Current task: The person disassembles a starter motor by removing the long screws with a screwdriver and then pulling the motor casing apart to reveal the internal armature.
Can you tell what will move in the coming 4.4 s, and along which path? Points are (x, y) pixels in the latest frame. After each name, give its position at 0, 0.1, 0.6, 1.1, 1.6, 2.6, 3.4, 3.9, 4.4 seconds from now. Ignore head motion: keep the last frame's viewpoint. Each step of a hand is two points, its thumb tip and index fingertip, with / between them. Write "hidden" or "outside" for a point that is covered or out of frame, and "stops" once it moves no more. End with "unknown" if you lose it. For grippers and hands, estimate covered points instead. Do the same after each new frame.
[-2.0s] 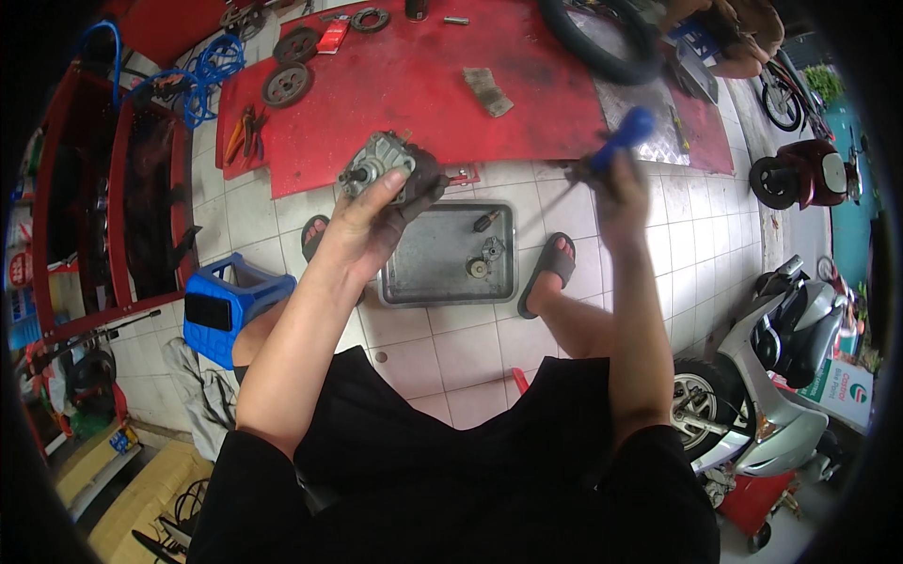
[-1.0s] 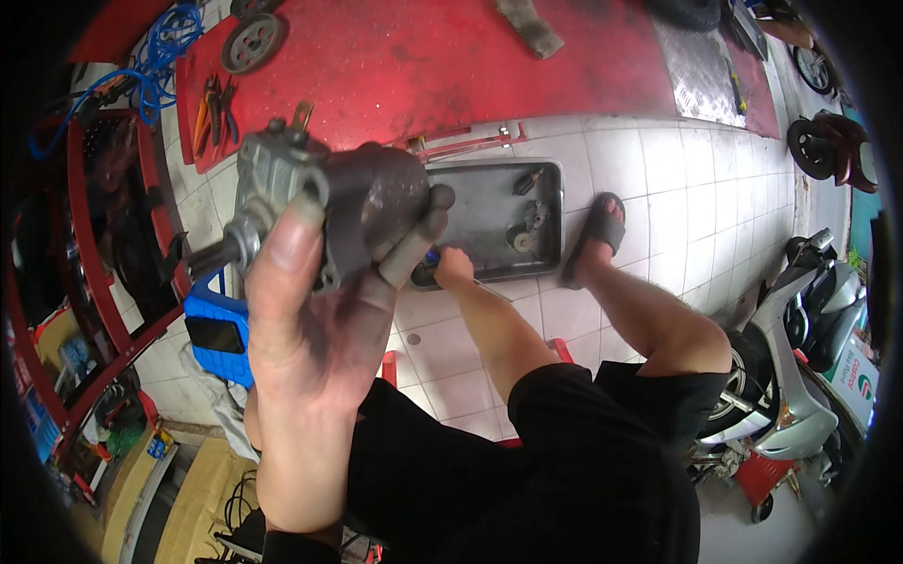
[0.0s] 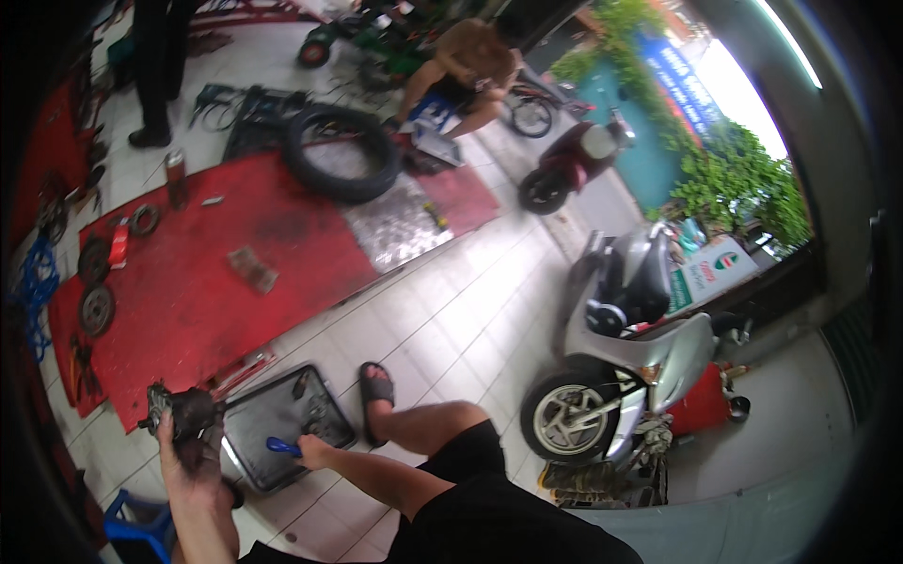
starter motor: (183, 412) (195, 409) (236, 401) (248, 412) (248, 420) (261, 427) stops
long blue-handled screwdriver: (296, 451) (292, 430) (331, 388) (325, 392) (334, 403) (336, 414) (335, 407) (326, 406) (315, 403)
left hand: (161, 414)/(177, 397) (176, 408)/(193, 392) (228, 420)/(231, 377) (254, 431)/(238, 384) (277, 446)/(239, 382) (299, 456)/(249, 384) (300, 448)/(250, 380) (296, 449)/(244, 382) (287, 452)/(236, 388)
right hand: (293, 460)/(297, 452) (292, 441)/(298, 434) (300, 384)/(298, 390) (296, 392)/(303, 401) (303, 405)/(307, 408) (301, 429)/(296, 419) (310, 428)/(312, 422) (303, 424)/(302, 417) (301, 430)/(299, 413)

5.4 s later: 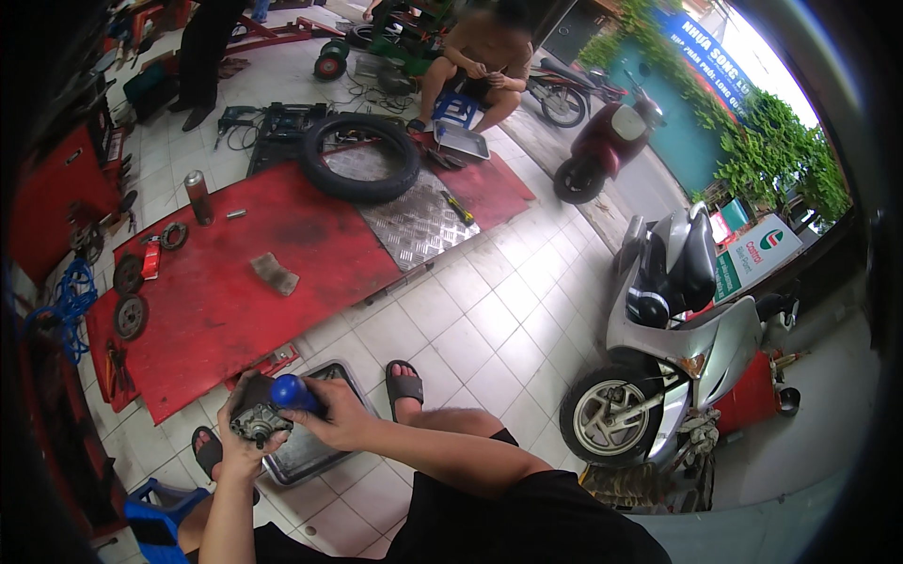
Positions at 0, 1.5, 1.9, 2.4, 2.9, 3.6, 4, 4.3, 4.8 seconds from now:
starter motor: (258, 412) (272, 416) (234, 391) (206, 409) (235, 413) (233, 410) (245, 416) (252, 410) (265, 414)
long blue-handled screwdriver: (299, 398) (318, 424) (345, 356) (308, 307) (352, 321) (351, 327) (358, 326) (363, 315) (356, 306)
left hand: (286, 438)/(256, 377) (298, 442)/(273, 382) (242, 408)/(238, 361) (195, 443)/(220, 373) (235, 449)/(245, 375) (236, 446)/(242, 375) (259, 447)/(257, 378) (265, 440)/(264, 377) (276, 439)/(277, 384)
right hand: (286, 413)/(288, 394) (314, 421)/(305, 403) (328, 338)/(331, 352) (311, 321)/(294, 316) (369, 313)/(348, 295) (365, 321)/(347, 303) (340, 319)/(337, 283) (331, 332)/(321, 286) (334, 331)/(322, 305)

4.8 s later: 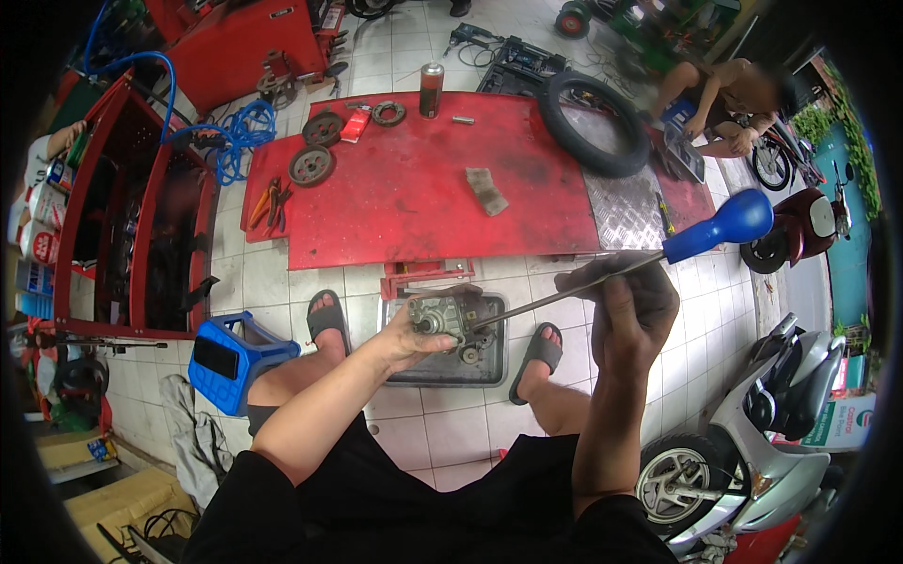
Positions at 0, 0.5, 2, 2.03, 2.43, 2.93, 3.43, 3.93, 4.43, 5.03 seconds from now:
starter motor: (449, 314) (446, 310) (478, 365) (479, 364) (461, 338) (474, 325) (476, 327) (473, 328) (449, 326) (455, 343)
long blue-handled screwdriver: (638, 265) (630, 267) (658, 371) (659, 365) (648, 325) (642, 310) (638, 305) (653, 302) (647, 309) (643, 310)
left hand: (452, 344)/(473, 293) (448, 335)/(470, 289) (470, 393)/(505, 344) (470, 393)/(506, 344) (475, 374)/(484, 302) (488, 362)/(487, 289) (488, 361)/(490, 292) (488, 361)/(482, 295) (464, 359)/(463, 285) (462, 381)/(480, 306)
right hand: (606, 276)/(604, 247) (599, 279)/(593, 253) (707, 345)/(632, 404) (707, 330)/(637, 397) (693, 285)/(646, 334) (689, 271)/(654, 306) (677, 262)/(649, 299) (688, 264)/(662, 301) (693, 264)/(662, 307) (668, 262)/(631, 310)

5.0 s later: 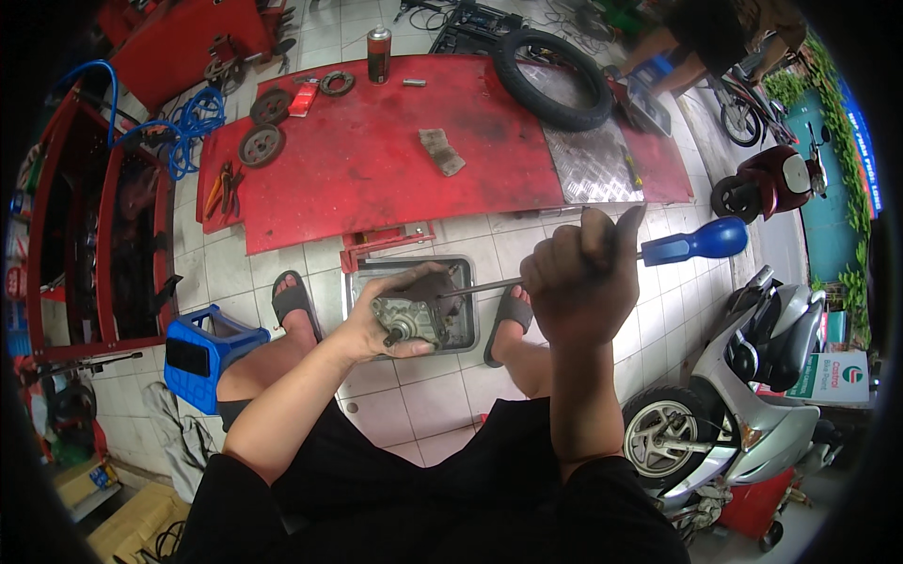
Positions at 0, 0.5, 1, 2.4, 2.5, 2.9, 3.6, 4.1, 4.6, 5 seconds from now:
starter motor: (415, 310) (422, 315) (421, 314) (370, 334) (382, 340) (399, 361) (383, 339) (396, 341) (397, 355) (368, 313)
long blue-handled screwdriver: (614, 261) (623, 271) (620, 271) hidden hidden (691, 350) (692, 492) (669, 561) (549, 543) outside
left hand: (426, 350)/(439, 269) (429, 349)/(453, 279) (428, 349)/(451, 281) (340, 381)/(419, 293) (357, 384)/(429, 299) (402, 408)/(442, 313) (370, 390)/(422, 302) (386, 394)/(433, 309) (381, 405)/(438, 320) (341, 356)/(412, 274)
right hand: (638, 208)/(601, 261) (660, 219)/(624, 274) (662, 217)/(626, 270) unknown

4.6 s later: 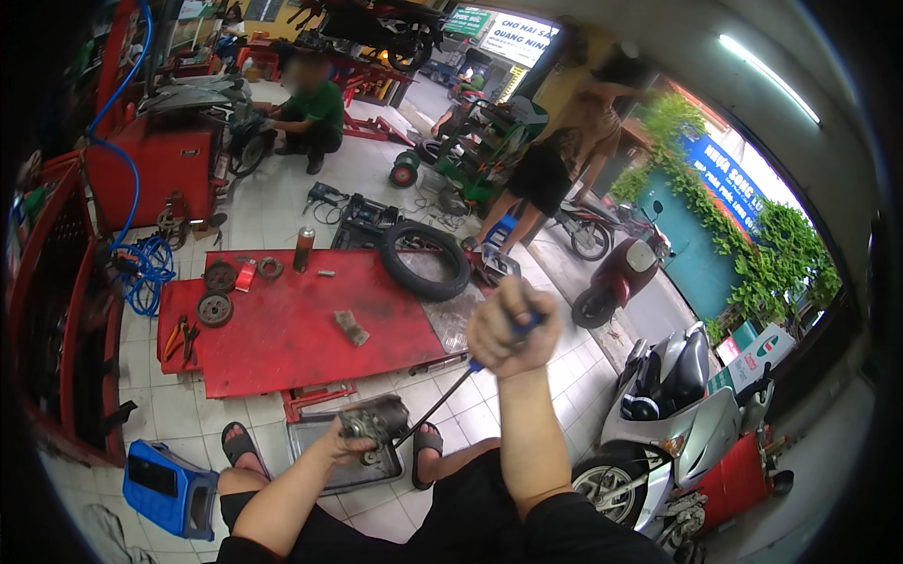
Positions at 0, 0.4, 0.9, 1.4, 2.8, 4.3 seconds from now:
starter motor: (374, 420) (356, 394) (359, 401) (362, 408) (365, 399) (368, 407)
long blue-handled screwdriver: (468, 372) (501, 366) (493, 364) (497, 367) (502, 373) (518, 371)
left hand: (371, 448)/(391, 401) (346, 415)/(374, 376) unknown
right hand: (539, 286)/(527, 319) (632, 301)/(609, 326) (617, 301)/(591, 326) (618, 306)/(590, 329) (630, 328)/(606, 351) (608, 313)/(592, 326)

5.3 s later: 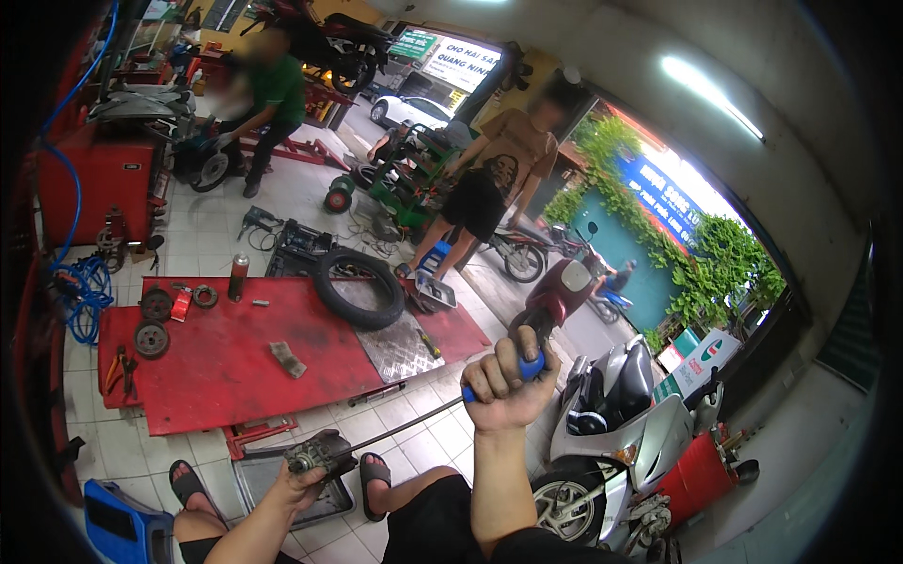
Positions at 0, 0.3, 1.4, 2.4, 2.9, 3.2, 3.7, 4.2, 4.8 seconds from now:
starter motor: (319, 455) (323, 457) (319, 455) (315, 445) (308, 444) (306, 453) (322, 470) (311, 454) (304, 439)
long blue-handled screwdriver: (454, 402) (456, 400) (455, 402) (449, 171) (362, 385) (348, 481) (323, 451) (346, 457) hidden
left hand: (324, 475)/(332, 433) (334, 477)/(334, 435) (329, 474)/(333, 435) (319, 451)/(318, 434) (312, 445)/(312, 432) (306, 456)/(310, 442) (324, 473)/(324, 463) (318, 459)/(316, 443) (309, 439)/(300, 433)
right hand: (552, 341)/(533, 354) (549, 331)/(525, 340) (547, 346)/(524, 349) (454, 165)/(457, 164) (354, 384)/(358, 387) (349, 497)/(356, 491) (335, 464)/(344, 468) (332, 451)/(329, 446) (330, 463)/(326, 420)

